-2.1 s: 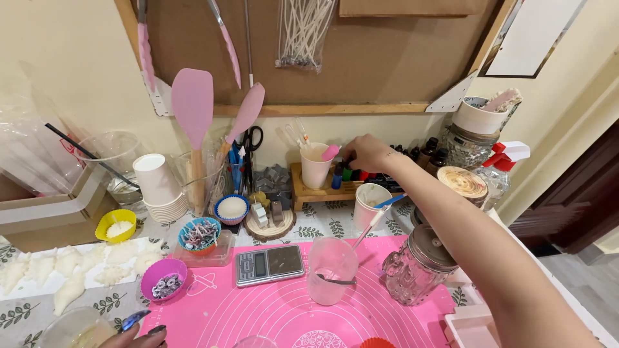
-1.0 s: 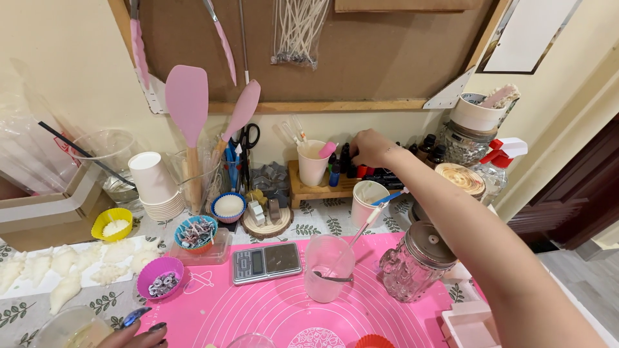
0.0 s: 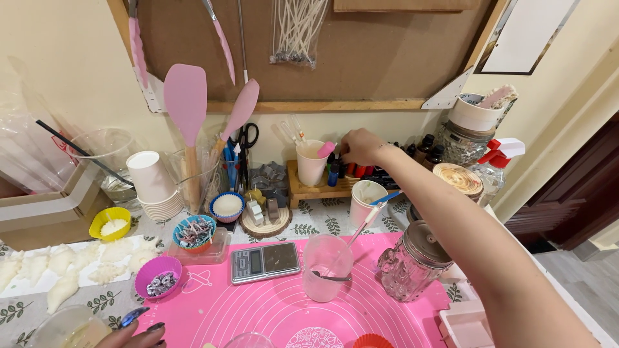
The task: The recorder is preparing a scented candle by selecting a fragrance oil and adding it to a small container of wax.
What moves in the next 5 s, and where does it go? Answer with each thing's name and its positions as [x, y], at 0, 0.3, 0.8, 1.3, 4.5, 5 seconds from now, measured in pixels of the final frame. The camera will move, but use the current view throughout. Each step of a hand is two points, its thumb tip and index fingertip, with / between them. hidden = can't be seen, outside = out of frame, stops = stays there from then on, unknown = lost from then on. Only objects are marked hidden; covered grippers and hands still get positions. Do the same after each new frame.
left hand: [134, 318]/[157, 325] [133, 322]/[155, 327] [130, 320]/[148, 316] [128, 320]/[152, 327] unknown
right hand: [344, 158]/[345, 153] [364, 158]/[363, 151] [352, 163]/[354, 155] [372, 163]/[369, 153] [384, 155]/[380, 149] [390, 154]/[388, 151]

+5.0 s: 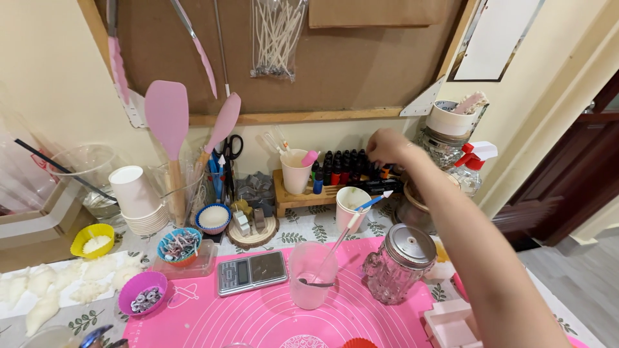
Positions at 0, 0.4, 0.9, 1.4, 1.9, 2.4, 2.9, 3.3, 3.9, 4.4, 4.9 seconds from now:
purple dropper bottle: hidden [362, 163] [354, 160] [288, 188] [359, 155] hidden hidden hidden hidden hidden hidden
left hand: [91, 319]/[109, 309] [125, 337]/[137, 309] [191, 249]/[173, 215] [207, 248]/[205, 214] [208, 255]/[190, 208] [188, 248]/[164, 206] [187, 244]/[164, 204] [186, 244]/[163, 203] [186, 245]/[161, 204] [188, 245]/[164, 205] [194, 246]/[168, 201]
right hand: [374, 159]/[372, 156] [372, 149]/[368, 149] [367, 150]/[358, 148] [302, 163]/[297, 168] [364, 150]/[360, 144] [370, 163]/[366, 158] [352, 162]/[348, 153] [358, 149]/[352, 145] [336, 157]/[333, 153] [344, 137]/[338, 133] [335, 157]/[331, 153]

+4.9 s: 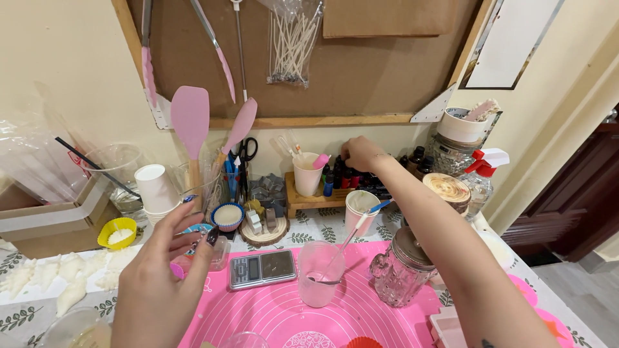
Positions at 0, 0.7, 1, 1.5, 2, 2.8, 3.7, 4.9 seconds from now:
left hand: [211, 242]/[189, 198] [211, 244]/[189, 198] [212, 243]/[189, 199] [218, 243]/[193, 200] [218, 243]/[195, 200] [222, 245]/[201, 203] [225, 247]/[203, 206] [232, 249]/[210, 208]
right hand: [348, 160]/[344, 157] [345, 151]/[342, 145] [349, 148]/[343, 142] [341, 158]/[335, 156] [340, 159]/[333, 155] [345, 156]/[337, 153] [377, 143]/[372, 141] [364, 152]/[358, 148]

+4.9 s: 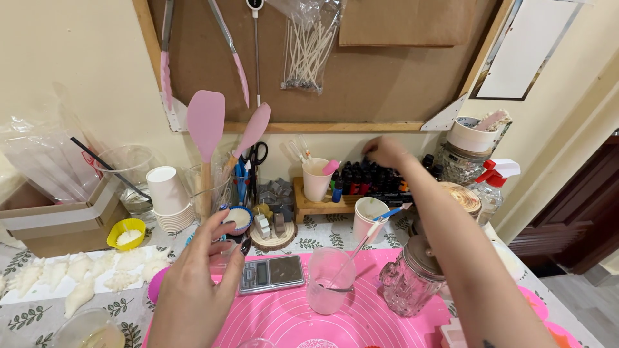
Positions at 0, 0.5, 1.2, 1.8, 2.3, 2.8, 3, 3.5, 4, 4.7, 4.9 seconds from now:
amber dropper bottle with garnet label: hidden hidden [361, 153] [363, 152] [364, 149] [361, 153] [362, 153] [279, 187] [250, 220] [247, 215] [248, 215]
left hand: [244, 249]/[223, 208] [245, 249]/[225, 207] [243, 250]/[223, 208] [243, 249]/[223, 209] [242, 249]/[224, 208] [245, 251]/[226, 209] [244, 251]/[224, 210] [275, 266]/[243, 210] [258, 263]/[231, 222] [216, 238]/[282, 238] [215, 238]/[282, 237]
right hand: [369, 157]/[364, 153] [368, 155]/[362, 151] [362, 154]/[358, 149] [372, 147]/[367, 142] [373, 149]/[364, 141] [368, 150]/[362, 145] [371, 145]/[365, 141] [303, 157]/[284, 153] [272, 196]/[242, 188] [263, 182]/[253, 188] [263, 181]/[255, 190]

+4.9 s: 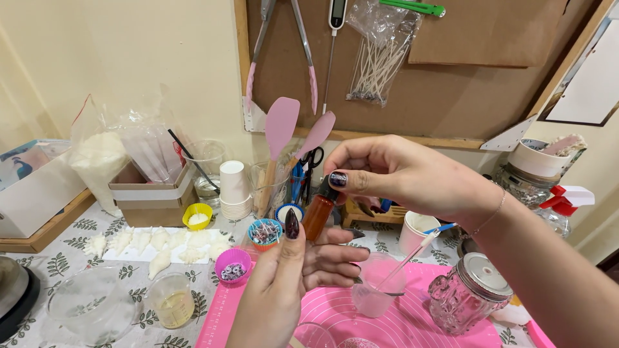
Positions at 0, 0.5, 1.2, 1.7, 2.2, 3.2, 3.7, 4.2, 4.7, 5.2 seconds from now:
amber dropper bottle with garnet label: [320, 209] [318, 223] outside outside outside outside outside outside outside outside
left hand: [290, 225]/[342, 235] [285, 221]/[320, 241] outside/[246, 338] outside outside/[228, 341] outside outside outside outside outside
right hand: [337, 181]/[326, 189] [345, 229]/[326, 220] outside outside outside outside outside outside outside outside

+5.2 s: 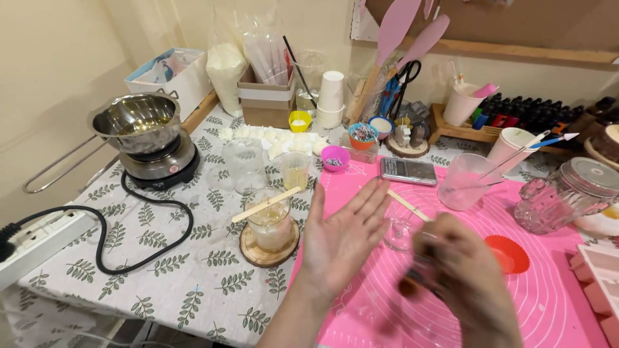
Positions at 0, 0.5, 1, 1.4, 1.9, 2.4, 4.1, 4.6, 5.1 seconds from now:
amber dropper bottle with garnet label: [414, 278] [382, 243] [439, 263] [393, 233] [363, 230] [348, 209] [343, 203] [363, 201] [362, 220]
left hand: [317, 184]/[378, 181] [326, 192]/[379, 189] [331, 196]/[388, 196] [362, 222]/[392, 214] [364, 229]/[372, 239] [364, 199]/[364, 206] [356, 193]/[359, 208] [357, 199]/[375, 212] [342, 202]/[370, 216]
right hand: [420, 251]/[414, 244] [374, 255]/[381, 237] [420, 267]/[416, 253] [384, 244]/[382, 228] [433, 235]/[429, 200] [363, 89]/[362, 85] unknown

